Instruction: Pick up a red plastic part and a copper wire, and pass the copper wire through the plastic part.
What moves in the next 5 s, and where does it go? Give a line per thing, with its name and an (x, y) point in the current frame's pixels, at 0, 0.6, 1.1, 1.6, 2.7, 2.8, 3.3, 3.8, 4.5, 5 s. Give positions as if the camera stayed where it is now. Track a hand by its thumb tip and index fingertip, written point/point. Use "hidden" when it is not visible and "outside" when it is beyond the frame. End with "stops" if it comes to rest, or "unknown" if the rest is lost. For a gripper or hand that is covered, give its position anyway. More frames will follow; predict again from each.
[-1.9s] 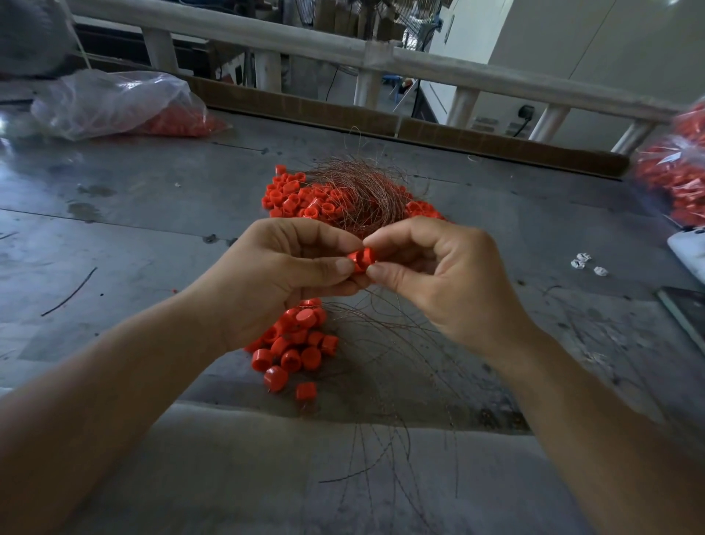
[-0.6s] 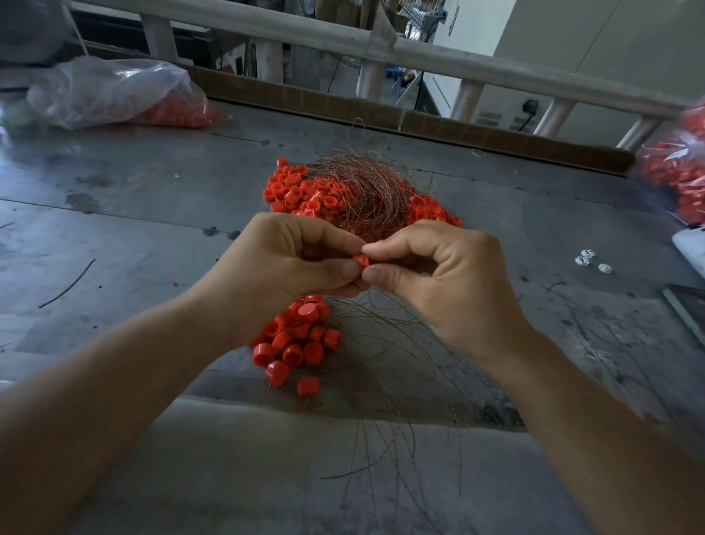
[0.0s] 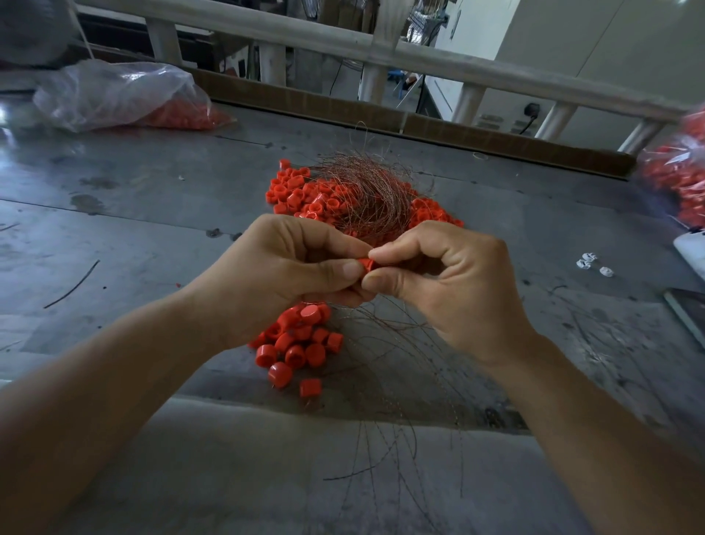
red plastic cap: (366, 266) (375, 274) (373, 271) (336, 249) (318, 300) (318, 301) hidden hidden hidden hidden
thin copper wire: hidden hidden hidden (376, 258) (354, 308) (357, 311) hidden hidden hidden hidden
red plastic cap: hidden hidden hidden hidden hidden hidden hidden hidden (301, 217) (326, 243)
left hand: (359, 281)/(386, 268) (404, 310)/(395, 220) (389, 293)/(394, 213) (350, 238)/(367, 183) (309, 302)/(341, 285) (314, 294)/(340, 281) (279, 231)/(299, 203) (295, 238)/(315, 214) (307, 219)/(305, 217) (328, 248)/(334, 238)
right hand: (352, 277)/(361, 247) (358, 280)/(356, 271) (352, 277)/(356, 269) (352, 271)/(342, 245) (355, 312)/(350, 302) (353, 314)/(349, 303) (379, 267)/(385, 273) (393, 251)/(399, 264) (401, 240)/(407, 253) (396, 243)/(403, 256)

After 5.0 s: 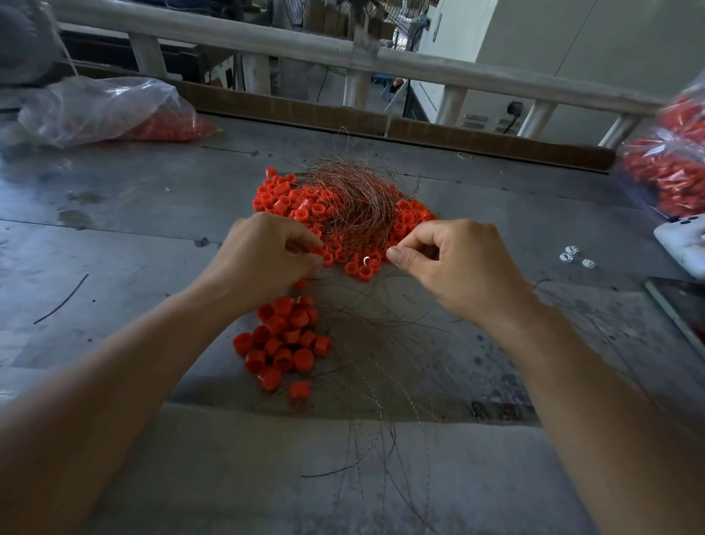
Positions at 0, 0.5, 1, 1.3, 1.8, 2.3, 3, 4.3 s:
red plastic cap: (316, 250) (352, 267) (355, 264) (344, 258) (366, 274) (327, 263) (341, 244) (354, 247)
thin copper wire: hidden (357, 243) (366, 234) (389, 215) (380, 233) (386, 224) (383, 231) (373, 246)
left hand: (318, 254)/(324, 245) (364, 285)/(376, 262) (374, 291)/(379, 263) (357, 280)/(369, 251) (372, 287)/(391, 271) (338, 271)/(348, 256) (341, 260)/(357, 231) (353, 278)/(373, 227)
right hand: (384, 247)/(392, 260) (368, 269)/(351, 237) (380, 248)/(372, 243) (432, 190)/(438, 184) (397, 219)/(397, 211) (454, 182)/(456, 176) (404, 213)/(412, 197) (364, 251)/(377, 223)

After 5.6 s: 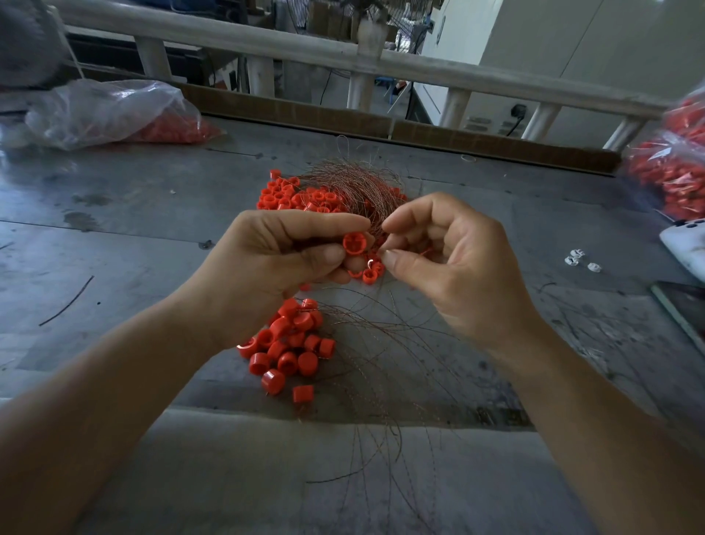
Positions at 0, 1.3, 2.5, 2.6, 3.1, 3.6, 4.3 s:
red plastic cap: (355, 243) (348, 242) (353, 252) (354, 253) (351, 253) (353, 255) (347, 257)
thin copper wire: (374, 247) (381, 286) (384, 293) (383, 295) hidden hidden hidden
small red plastic insert: hidden hidden (429, 236) (425, 231) (384, 242) (380, 244) (357, 256)
left hand: (348, 264)/(373, 224) (336, 259)/(365, 234) (342, 267)/(371, 243) (340, 271)/(372, 245) (343, 270)/(366, 245) (345, 271)/(369, 251) (343, 273)/(359, 244)
right hand: (371, 255)/(380, 232) (436, 243)/(429, 219) (423, 231)/(415, 216) (420, 228)/(416, 214) (388, 243)/(373, 243) (381, 250)/(368, 241) (351, 267)/(348, 231)

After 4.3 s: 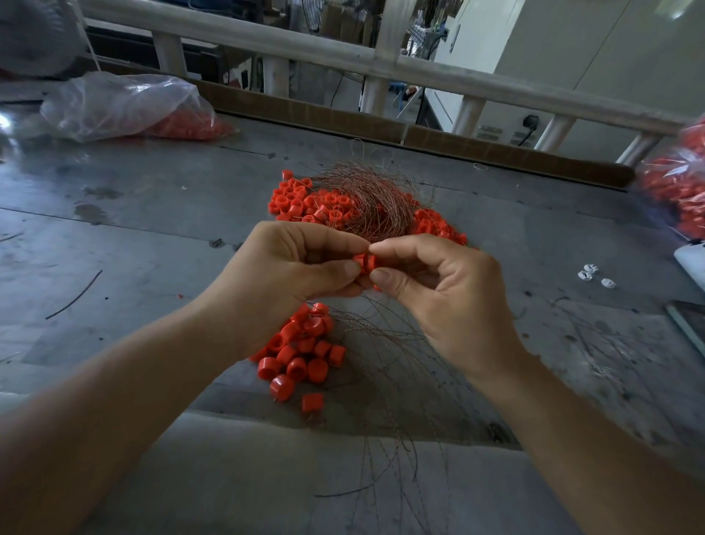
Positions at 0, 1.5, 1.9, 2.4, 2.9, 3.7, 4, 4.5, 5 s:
red plastic cap: (361, 263) (373, 291) (378, 286) (367, 271) (354, 255) (321, 310) stops
thin copper wire: hidden hidden hidden hidden (382, 266) (361, 298) (366, 322) hidden hidden
left hand: (357, 279)/(374, 251) (372, 300)/(397, 257) (390, 303)/(402, 220) (388, 283)/(402, 225) (354, 252)/(388, 201) (327, 305)/(336, 296) (343, 281)/(315, 295) (283, 244)/(289, 219) (291, 240)/(297, 228)
right hand: (364, 273)/(364, 236) (349, 298)/(340, 265) (355, 283)/(357, 288) (349, 294)/(359, 281) (371, 278)/(362, 254) (377, 299)/(379, 306) (369, 334)/(377, 330) (378, 294)/(388, 303) (379, 291)/(387, 300)

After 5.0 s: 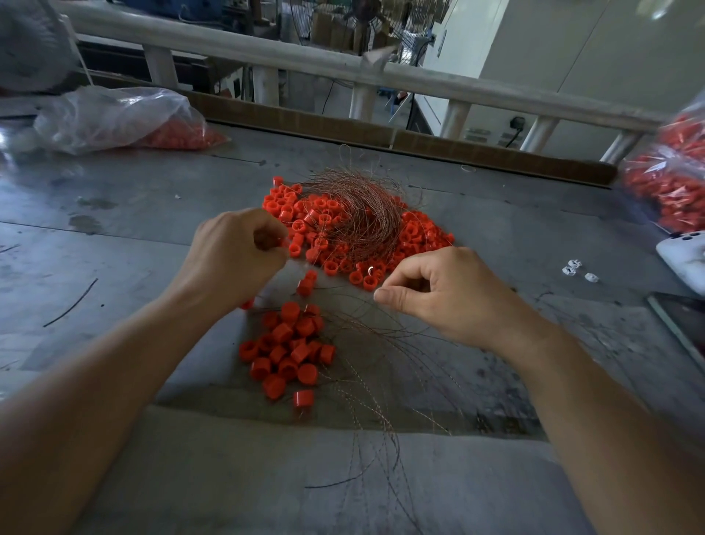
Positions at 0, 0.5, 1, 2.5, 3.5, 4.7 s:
red plastic cap: (275, 239) (296, 239) (282, 212) (340, 255) (358, 250) (358, 249)
thin copper wire: hidden hidden hidden (424, 201) (379, 252) (378, 256)
left hand: (282, 245)/(288, 234) (298, 245)/(304, 232) (284, 226)/(288, 204) (355, 286)/(357, 251) (354, 284)/(377, 229) (340, 265)/(373, 228)
right hand: (368, 292)/(376, 301) (366, 290)/(374, 298) (366, 290)/(374, 298) (457, 182)/(467, 175) (383, 242)/(384, 257) (383, 248)/(385, 261)

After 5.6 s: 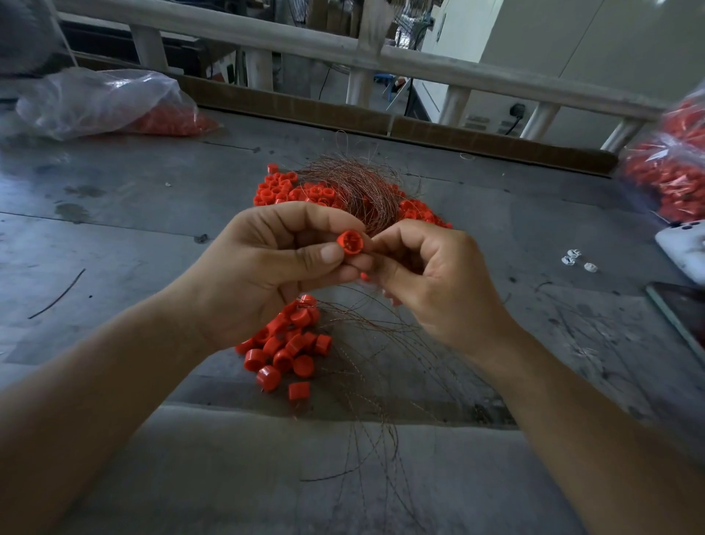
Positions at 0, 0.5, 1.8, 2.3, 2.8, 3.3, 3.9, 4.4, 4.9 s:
red plastic cap: (350, 243) (347, 242) (346, 245) (346, 248) (346, 249) (345, 258) (347, 266) (348, 268) (356, 277)
thin copper wire: (371, 265) (382, 295) (371, 295) (365, 297) (365, 300) (361, 304) hidden hidden hidden
small red plastic insert: hidden (443, 249) (391, 237) (371, 244) (365, 247) (355, 258) (353, 265) hidden hidden
left hand: (339, 263)/(365, 239) (338, 259)/(363, 238) (335, 265)/(364, 242) (336, 264)/(362, 240) (336, 266)/(365, 240) (342, 272)/(362, 251) (344, 280)/(370, 256) (343, 284)/(370, 265) (345, 291)/(368, 242)
right hand: (347, 254)/(355, 259) (436, 246)/(433, 245) (391, 240)/(380, 226) (372, 259)/(357, 233) (368, 257)/(356, 233) (348, 270)/(348, 243) (346, 275)/(342, 249) (345, 278)/(349, 257) (337, 284)/(324, 250)

